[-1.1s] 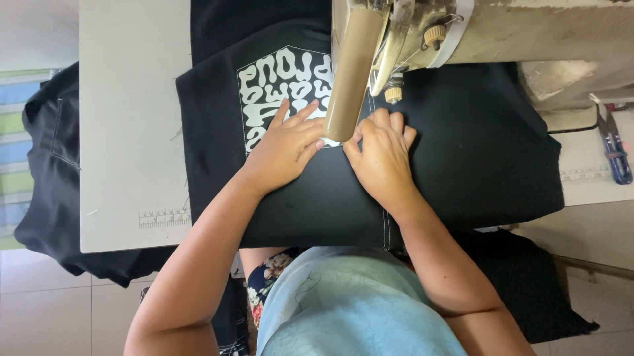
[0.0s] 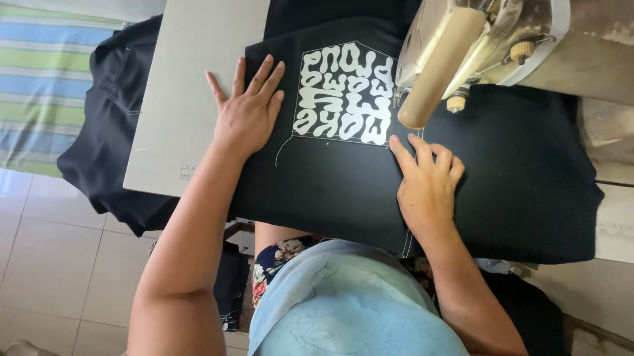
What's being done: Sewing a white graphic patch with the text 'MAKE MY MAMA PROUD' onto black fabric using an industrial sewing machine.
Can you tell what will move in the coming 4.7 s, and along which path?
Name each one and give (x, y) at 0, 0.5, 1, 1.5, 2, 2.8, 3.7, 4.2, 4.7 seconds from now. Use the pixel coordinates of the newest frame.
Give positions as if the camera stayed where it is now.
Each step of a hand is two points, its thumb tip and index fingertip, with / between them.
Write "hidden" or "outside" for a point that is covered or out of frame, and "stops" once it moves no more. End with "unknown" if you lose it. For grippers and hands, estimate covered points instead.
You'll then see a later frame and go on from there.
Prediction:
black fabric with white lettered patch: (376, 114) (373, 113) (376, 106) (377, 86) (375, 76) (377, 75) (340, 105) (337, 106) (335, 113)
left hand: (280, 92)/(281, 63) (357, 143)/(384, 143) (365, 132)/(377, 141) (363, 106)/(382, 113) (364, 97)/(380, 105) (353, 23)/(377, 0) (385, 139)/(389, 124) (384, 137)/(392, 115) (350, 104)/(361, 114)
right hand: (418, 175)/(394, 140) (411, 166)/(393, 145) (410, 164)/(401, 145) (632, 173)/outside (616, 196)/(615, 164) (578, 175)/(604, 157) outside unknown

